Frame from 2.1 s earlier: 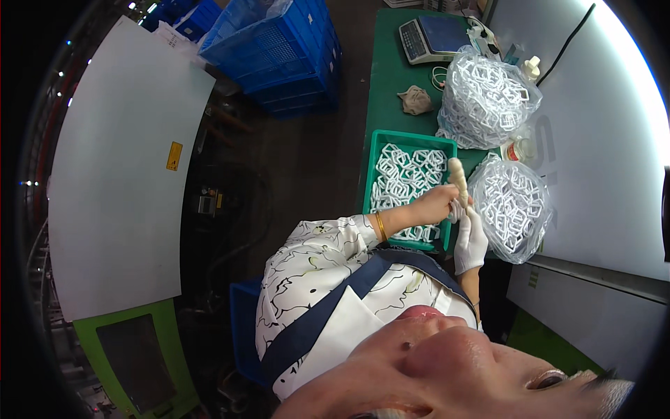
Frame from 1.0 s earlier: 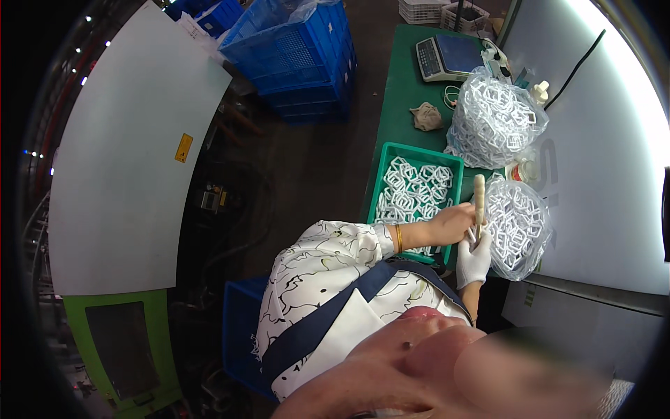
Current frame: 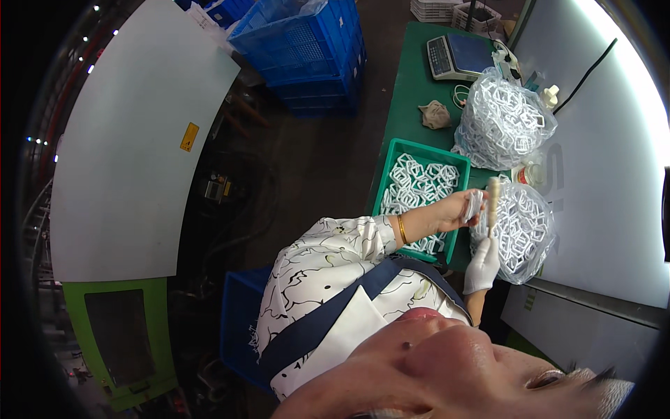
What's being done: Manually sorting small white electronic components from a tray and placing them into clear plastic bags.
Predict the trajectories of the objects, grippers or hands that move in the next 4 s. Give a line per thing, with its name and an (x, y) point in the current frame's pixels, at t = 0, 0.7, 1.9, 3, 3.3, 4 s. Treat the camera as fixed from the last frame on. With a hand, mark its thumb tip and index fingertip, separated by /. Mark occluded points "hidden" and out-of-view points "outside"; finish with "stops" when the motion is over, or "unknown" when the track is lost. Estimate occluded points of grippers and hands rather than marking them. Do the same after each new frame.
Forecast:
tool with cream wrapped handle: (493, 205) (491, 202) (476, 210) (551, 268) (547, 274) (541, 267)
bunch of white plastic rings: (473, 205) (467, 215) (476, 218) (514, 177) hidden hidden
left hand: (475, 193)/(487, 195) (487, 214)/(503, 220) (480, 209)/(497, 206) (524, 179)/(535, 155) (501, 216)/(522, 194) (434, 202)/(432, 193)
right hand: (487, 239)/(479, 240) (469, 232)/(478, 227) (460, 246)/(470, 242) (526, 287)/(518, 283) (526, 295)/(518, 291) (520, 290)/(511, 287)

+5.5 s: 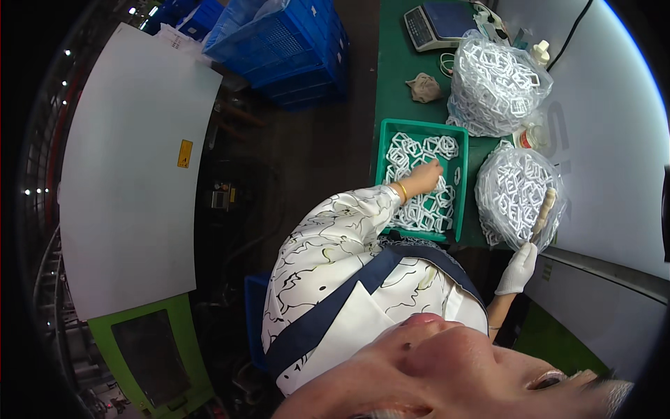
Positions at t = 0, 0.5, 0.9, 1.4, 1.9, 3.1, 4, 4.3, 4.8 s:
tool with cream wrapped handle: (543, 215) (542, 220) (526, 207) (496, 188) (507, 178) (495, 179) (516, 205) (527, 214) (559, 246)
bunch of white plastic rings: (438, 175) (439, 176) (441, 161) (468, 173) (490, 204) (481, 206) (485, 192) (497, 181) hidden
left hand: (437, 179)/(439, 175) (432, 176)/(436, 173) (438, 163)/(442, 155) (468, 175)/(474, 164) (486, 206)/(497, 187) (490, 201)/(499, 200) (485, 187)/(500, 182) (500, 180)/(514, 171) (511, 187)/(532, 166)
right hand: (528, 246)/(519, 245) (526, 250)/(518, 250) (516, 237)/(507, 237) (489, 223)/(483, 222) (485, 213)/(494, 210) (484, 210)/(496, 209) (507, 237)/(500, 238) (515, 246)/(507, 245) (539, 269)/(528, 265)

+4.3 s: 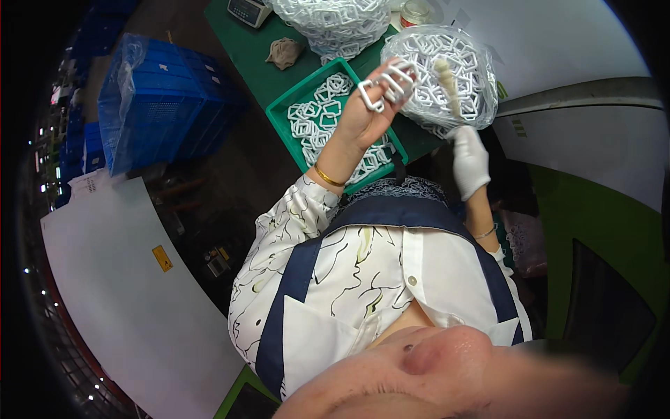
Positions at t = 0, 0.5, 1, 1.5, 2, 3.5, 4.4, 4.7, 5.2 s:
tool with cream wrapped handle: (450, 90) (510, 98) (500, 94) (496, 92) (482, 89) (417, 83) (420, 80) (400, 75) (414, 65)
bunch of white plastic rings: hidden hidden hidden (357, 116) (376, 132) (371, 96) (374, 102) (394, 113) (399, 109)
left hand: (387, 82)/(398, 61) (414, 76)/(416, 41) (369, 120)/(358, 103) (353, 114)/(356, 110) (374, 132)/(374, 129) (370, 93)/(374, 81) (378, 90)/(393, 86) (404, 102)/(424, 94) (401, 100)/(417, 87)
right hand: (461, 129)/(452, 134) (505, 135)/(491, 137) (498, 131)/(485, 135) (496, 131)/(482, 135) (485, 128)/(472, 133) (422, 126)/(420, 120) (430, 124)/(431, 124) (403, 126)/(404, 122) (408, 122)/(424, 111)

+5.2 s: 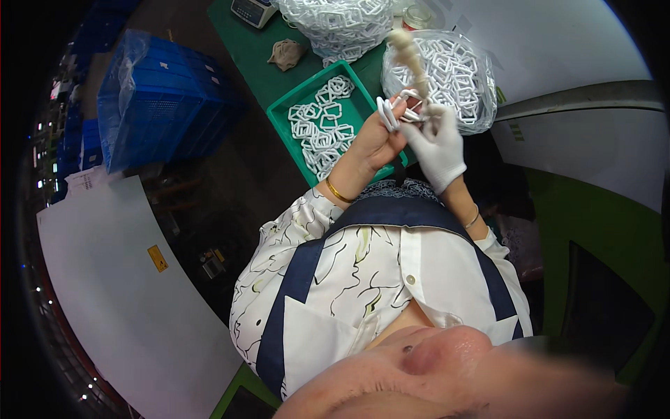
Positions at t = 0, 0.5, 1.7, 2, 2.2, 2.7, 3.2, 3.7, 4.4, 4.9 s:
tool with cream wrapped handle: (415, 68) (422, 89) (504, 101) (499, 96) (496, 92) (500, 93) (495, 90) (489, 88) (486, 92) (457, 91)
bunch of white plastic rings: hidden hidden hidden hidden (379, 155) (348, 133) (354, 124) (363, 144) (340, 91) (332, 95)
left hand: (402, 101)/(417, 90) (395, 102)/(403, 84) (363, 149)/(362, 132) (368, 153)/(366, 141) (380, 155)/(377, 146) (346, 130)/(344, 127) (352, 131)/(352, 123) (359, 144)/(358, 136) (343, 96)/(340, 90) (335, 100)/(332, 95)
right hand: (408, 123)/(424, 113) (441, 127)/(434, 136) (502, 140)/(489, 143) unknown

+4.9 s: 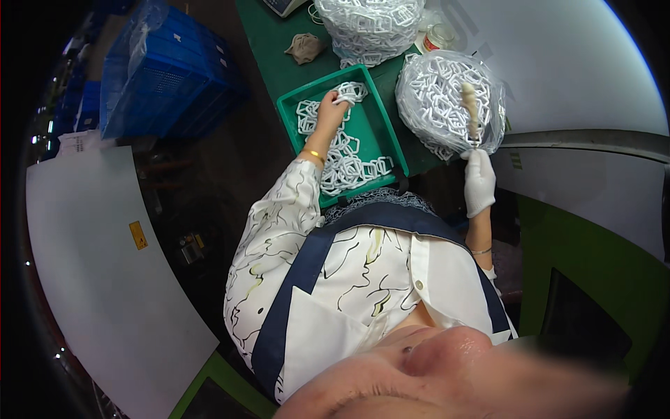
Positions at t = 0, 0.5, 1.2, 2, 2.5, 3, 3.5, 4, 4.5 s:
tool with cream wrapped handle: (472, 114) (450, 97) (427, 90) (445, 99) (470, 83) (445, 82) (460, 85) (466, 87) (465, 86)
bunch of white plastic rings: (347, 95) (404, 108) (412, 122) (396, 104) (417, 119) (418, 119) (416, 119) (418, 113) (412, 107)
left hand: (349, 101)/(346, 96) (402, 108)/(410, 97) (418, 107)/(422, 98) (402, 94)/(417, 88) (422, 110)/(439, 100) (422, 116)/(438, 99) (415, 114)/(441, 98) (419, 105)/(438, 89) (418, 101)/(435, 80)
right hand: (475, 152)/(465, 157) (442, 135)/(438, 128) (410, 151)/(417, 128) (449, 140)/(444, 140) (440, 129)/(451, 121) (433, 129)/(444, 129) (436, 131)/(441, 125) (445, 130)/(456, 129) (466, 132)/(458, 135)

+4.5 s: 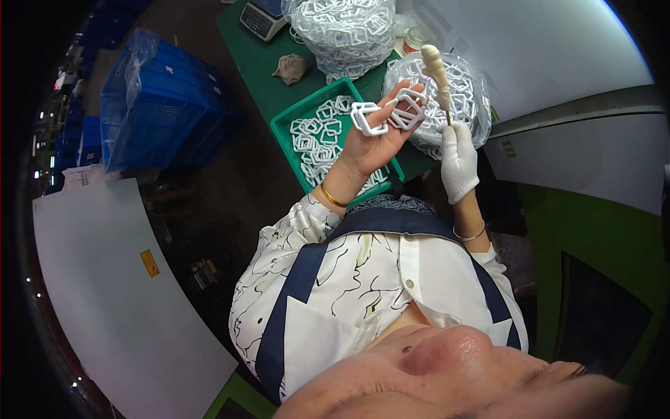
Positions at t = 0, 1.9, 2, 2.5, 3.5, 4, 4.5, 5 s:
tool with cream wrapped handle: (441, 83) (477, 74) (564, 92) (510, 103) (496, 101) (488, 101) (482, 98) (407, 98)
bunch of white plastic rings: (389, 112) (385, 119) (377, 90) hidden hidden hidden hidden hidden
bunch of white plastic rings: hidden hidden hidden hidden (341, 136) (339, 128) (335, 125) (372, 118)
left hand: (394, 105)/(409, 83) (404, 98)/(419, 81) (397, 67)/(402, 37) (385, 92)/(379, 72) (337, 139)/(342, 136) (340, 136)/(338, 127) (337, 134)/(335, 127) (374, 123)/(373, 107)
right hand: (448, 128)/(441, 132) (456, 118)/(455, 113) (522, 117)/(515, 113) (503, 133)/(501, 131) (492, 136)/(487, 134) (485, 135)/(480, 133) (479, 132)/(476, 131) (408, 146)/(419, 124)

